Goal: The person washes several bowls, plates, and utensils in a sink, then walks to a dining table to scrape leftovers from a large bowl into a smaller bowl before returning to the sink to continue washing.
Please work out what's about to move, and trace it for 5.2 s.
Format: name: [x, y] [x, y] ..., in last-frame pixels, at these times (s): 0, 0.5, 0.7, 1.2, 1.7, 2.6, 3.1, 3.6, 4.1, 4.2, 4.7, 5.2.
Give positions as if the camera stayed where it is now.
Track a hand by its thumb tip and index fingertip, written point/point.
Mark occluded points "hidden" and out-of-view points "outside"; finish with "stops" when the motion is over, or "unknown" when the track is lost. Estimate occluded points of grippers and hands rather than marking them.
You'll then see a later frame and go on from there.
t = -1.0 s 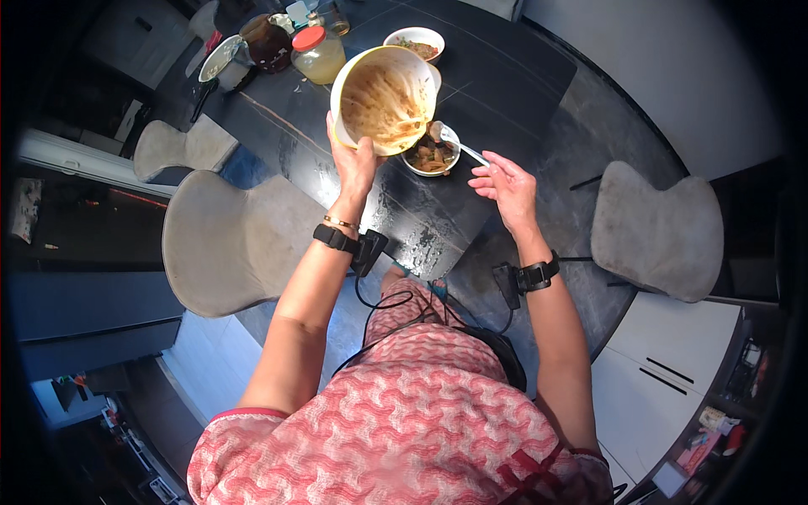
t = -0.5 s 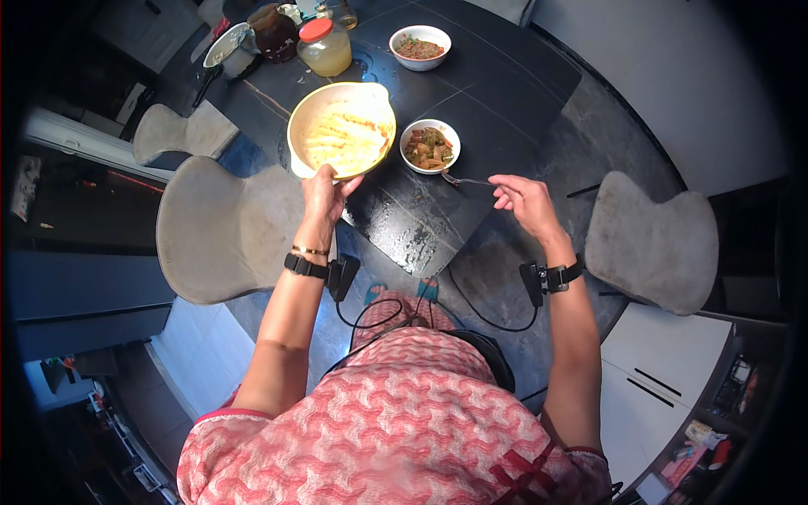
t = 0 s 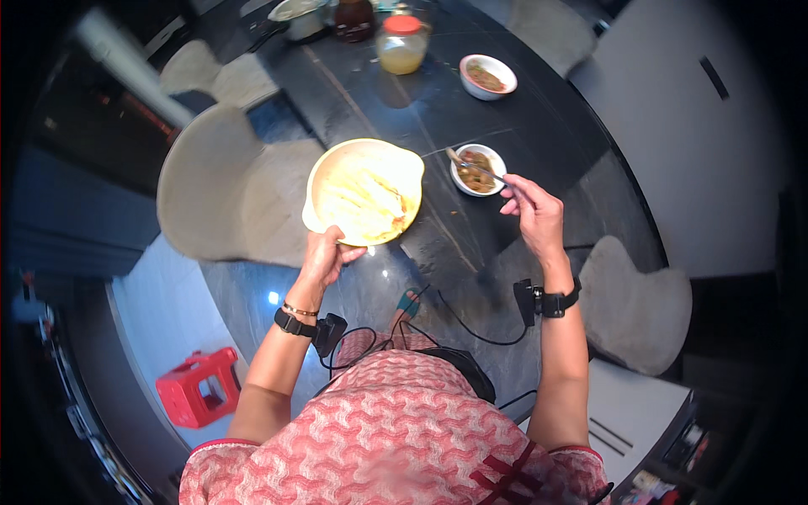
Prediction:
large yellow bowl with handles: [364, 191] [254, 269] [232, 285] [209, 323] [174, 320] [132, 302] [125, 313] [116, 326] [100, 333] [99, 333] [97, 325] [101, 319]
metal spoon: [475, 167] [241, 300] [240, 282] [209, 314] [168, 311] [127, 295] [121, 311] [113, 323] [97, 328] [95, 328] [95, 320] [99, 315]
left hand: [345, 231]/[348, 215] [248, 303]/[253, 283] [236, 310]/[236, 292] [221, 343]/[222, 334] [183, 328]/[186, 321] [137, 305]/[140, 303] [127, 312]/[132, 313] [118, 326]/[121, 326] [103, 336]/[105, 335] [100, 336]/[104, 335] [98, 327]/[101, 328] [102, 324]/[105, 323]
right hand: [514, 194]/[503, 178] [263, 298]/[254, 290] [227, 267]/[226, 263] [179, 248]/[183, 250] [142, 204]/[147, 210] [100, 226]/[104, 230] [88, 247]/[92, 250] [87, 278]/[91, 280] [78, 285]/[81, 287] [77, 286]/[79, 288] [84, 305]/[82, 308] [85, 308]/[86, 309]

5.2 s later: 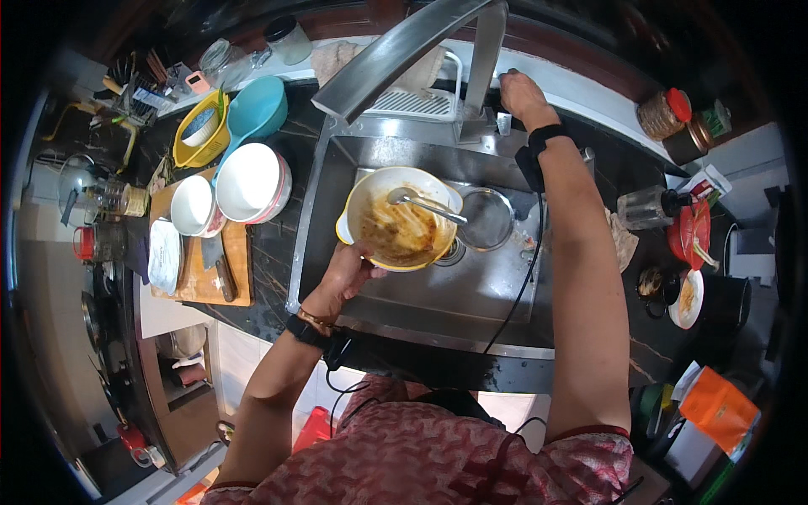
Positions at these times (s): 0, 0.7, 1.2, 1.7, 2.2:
large yellow bowl with handles: [400, 218] [418, 208] [405, 211] [404, 216] [407, 222]
metal spoon: [425, 205] [454, 202] [449, 210] [444, 227] [450, 232]
dark gray dishcloth: [532, 227] [532, 227] [515, 217] [517, 166] [515, 145]
left hand: [370, 246]/[378, 235] [393, 223]/[391, 213] [380, 224]/[378, 209] [384, 218]/[367, 194] [386, 220]/[366, 197]
right hand: [507, 87]/[503, 85] [532, 145]/[535, 139] [520, 222]/[514, 211] [547, 178]/[549, 176] [530, 135]/[534, 129]

